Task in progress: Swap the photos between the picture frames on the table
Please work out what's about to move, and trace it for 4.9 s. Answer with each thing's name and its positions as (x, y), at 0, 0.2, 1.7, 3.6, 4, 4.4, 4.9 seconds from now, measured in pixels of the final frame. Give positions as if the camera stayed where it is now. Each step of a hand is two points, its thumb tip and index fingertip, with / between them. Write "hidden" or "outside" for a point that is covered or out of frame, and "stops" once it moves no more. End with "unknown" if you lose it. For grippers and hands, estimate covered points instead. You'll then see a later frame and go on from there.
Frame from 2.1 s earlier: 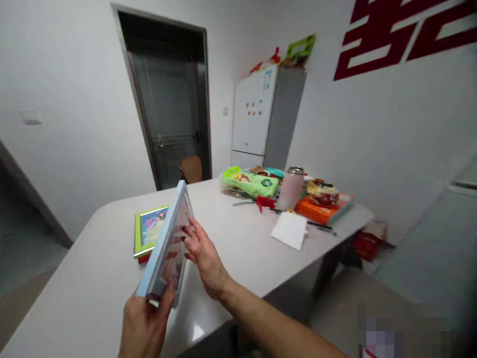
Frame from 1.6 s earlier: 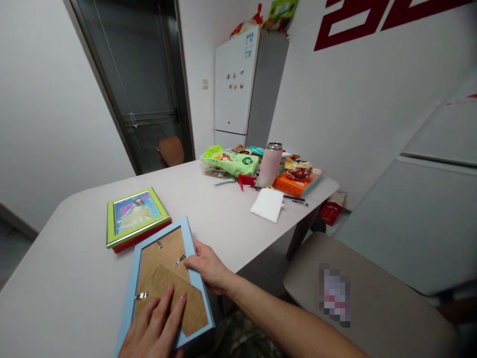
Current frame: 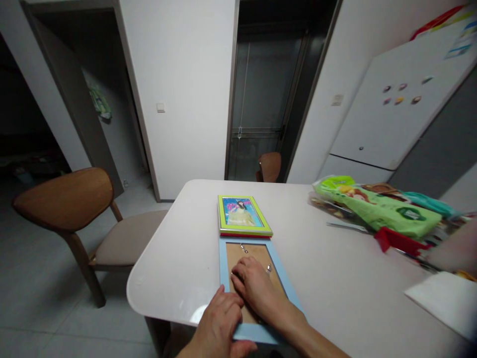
brown backing board with stand: (253, 282) (252, 284) (234, 278) (220, 247) stops
pink photo with cream paper back: hidden hidden (264, 254) (241, 264) (244, 252) (247, 237) (276, 289)
left hand: (259, 352)/(248, 324) (260, 353)/(246, 325) (222, 266)/(216, 256) unknown
right hand: (232, 274)/(231, 279) (238, 260)/(236, 258) (252, 284)/(244, 266) (253, 281)/(251, 267) (246, 268)/(247, 238) (257, 257)/(262, 238) (288, 270)/(273, 248)

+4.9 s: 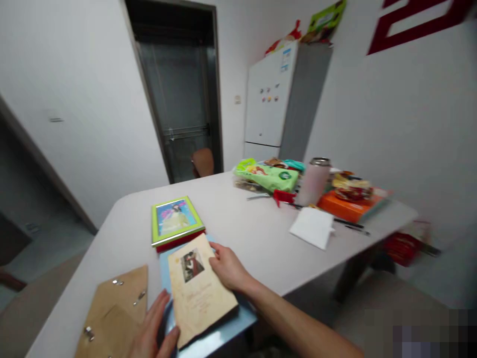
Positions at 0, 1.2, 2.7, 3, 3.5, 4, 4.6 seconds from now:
light blue picture frame: (203, 296) (203, 296) (203, 296) (203, 296) (203, 296) (203, 296) (193, 285)
brown backing board with stand: (116, 313) (116, 313) (167, 304) (194, 291) (192, 282) (191, 289) (187, 284)
pink photo with cream paper back: (200, 288) (187, 293) (189, 262) hidden hidden hidden hidden
right hand: (210, 262)/(198, 247) (204, 268)/(201, 266) (185, 322)/(169, 303) (215, 302)/(203, 289) (210, 299)/(202, 284) (206, 302)/(202, 287) (208, 298)/(202, 280)

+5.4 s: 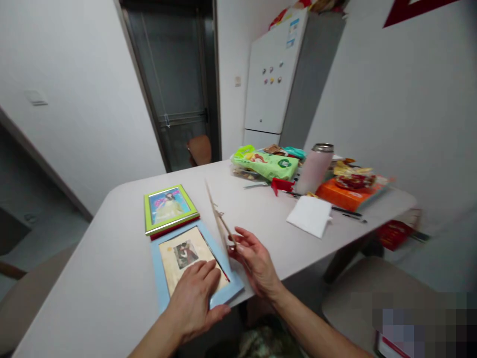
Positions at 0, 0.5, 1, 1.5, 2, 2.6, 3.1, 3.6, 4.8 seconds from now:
light blue picture frame: (194, 268) (194, 268) (194, 268) (188, 281) (183, 279) (180, 278) (181, 280) (180, 282) (177, 283)
brown backing board with stand: (220, 223) (208, 237) (193, 264) (173, 286) (169, 282) (170, 280) (171, 283) stops
pink photo with cream paper back: (191, 264) (177, 280) (170, 291) hidden hidden hidden hidden hidden hidden
left hand: (229, 310)/(224, 271) (208, 286)/(202, 267) (155, 256)/(161, 241) (190, 356)/(177, 305) outside/(170, 334) outside/(167, 332) outside/(165, 337) outside/(173, 329) outside/(165, 333)
right hand: (236, 246)/(235, 229) (226, 251)/(223, 236) (215, 275)/(211, 262) (198, 298)/(189, 284) (192, 274)/(187, 267) (188, 256)/(188, 261) (195, 263)/(190, 264) (197, 297)/(190, 281) (173, 313)/(171, 324)

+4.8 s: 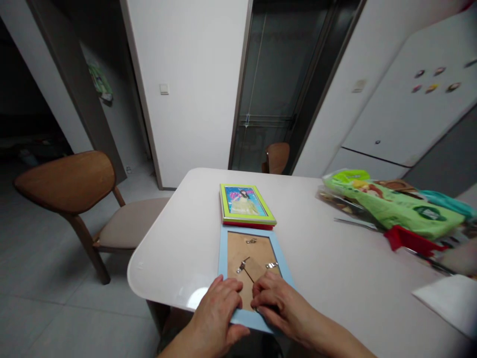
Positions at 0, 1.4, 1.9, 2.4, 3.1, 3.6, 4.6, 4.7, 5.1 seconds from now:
light blue picture frame: (253, 274) (252, 275) (254, 270) (307, 265) (351, 263) (348, 266) stops
brown backing board with stand: (252, 271) (251, 272) (254, 268) (294, 261) hidden hidden hidden hidden hidden
pink photo with cream paper back: hidden hidden hidden (317, 268) (352, 261) (349, 264) stops
lime green picture frame: (246, 204) (246, 204) (246, 204) (246, 204) (246, 204) (245, 202) (255, 285) (252, 283) (253, 277)
left hand: (246, 336)/(246, 311) (249, 334)/(252, 306) (251, 309)/(248, 304) (323, 329)/(285, 265) (336, 293)/(332, 266) unknown
right hand: (257, 300)/(251, 307) (245, 235)/(243, 239) (272, 232)/(268, 232) (321, 275)/(309, 254) (375, 256)/(366, 247) (255, 226)/(250, 213) (289, 290)/(284, 259) (285, 288)/(281, 258) (279, 271)/(269, 258)

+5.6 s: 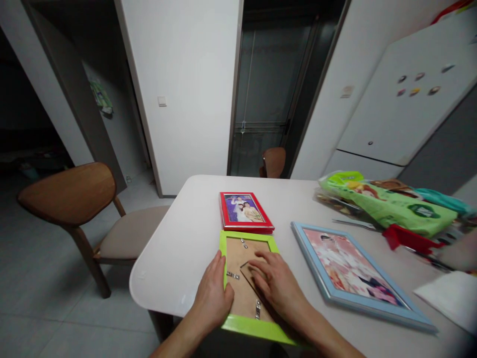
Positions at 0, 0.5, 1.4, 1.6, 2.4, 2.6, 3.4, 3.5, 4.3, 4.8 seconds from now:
lime green picture frame: (253, 281) (253, 280) (254, 274) (252, 273) (257, 280) (260, 280) (261, 280) (262, 278) (265, 283) (264, 281)
brown backing board with stand: (253, 278) (251, 277) (249, 270) (249, 270) (242, 266) (215, 264) (182, 269) stops
blue princess photo with cream paper back: hidden hidden hidden hidden (267, 245) (267, 245) (261, 275) (258, 272) (222, 276) (220, 268)
left hand: (227, 287)/(225, 258) (224, 288)/(225, 259) (225, 280)/(223, 253) (225, 280)/(224, 253) (227, 253)/(228, 253) (201, 252)/(203, 254) (283, 289)/(259, 250) (296, 285)/(264, 241) (195, 275)/(198, 251) (230, 305)/(235, 269)
right hand: (255, 270)/(248, 264) (231, 267)/(231, 274) (257, 289)/(245, 282) (259, 302)/(252, 303) (256, 273)/(250, 255) (274, 266)/(272, 252) (289, 269)/(276, 246) (289, 267)/(282, 241) (289, 271)/(288, 256) (233, 257)/(225, 249)

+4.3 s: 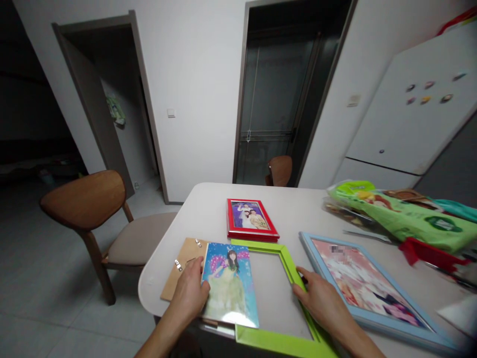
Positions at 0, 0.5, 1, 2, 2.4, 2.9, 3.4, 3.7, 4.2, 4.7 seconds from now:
lime green picture frame: (273, 293) (272, 290) (272, 290) (272, 290) (272, 290) (272, 290) (270, 282) (271, 283) (268, 281) (266, 282)
brown backing board with stand: (188, 268) (188, 268) (188, 268) (195, 272) (191, 280) (269, 286) (269, 280) (270, 280) (267, 278) (266, 279)
blue princess photo with cream paper back: (229, 283) (227, 275) (276, 283) (271, 284) (271, 286) hidden hidden hidden hidden hidden
left hand: (202, 281)/(205, 257) (238, 313)/(242, 277) (250, 286)/(240, 263) (186, 327)/(189, 279) (185, 318)/(185, 280) (275, 338)/(265, 293) (279, 353)/(264, 301) (277, 353)/(263, 305) (270, 346)/(260, 318) (273, 347)/(259, 317)
right hand: (298, 282)/(296, 266) (240, 264)/(233, 256) (286, 269)/(278, 254) (234, 282)/(231, 267) (205, 303)/(200, 269) (301, 318)/(282, 292) (291, 279)/(281, 270) (292, 278)/(282, 273) (284, 324)/(267, 317) (258, 279)/(248, 276)

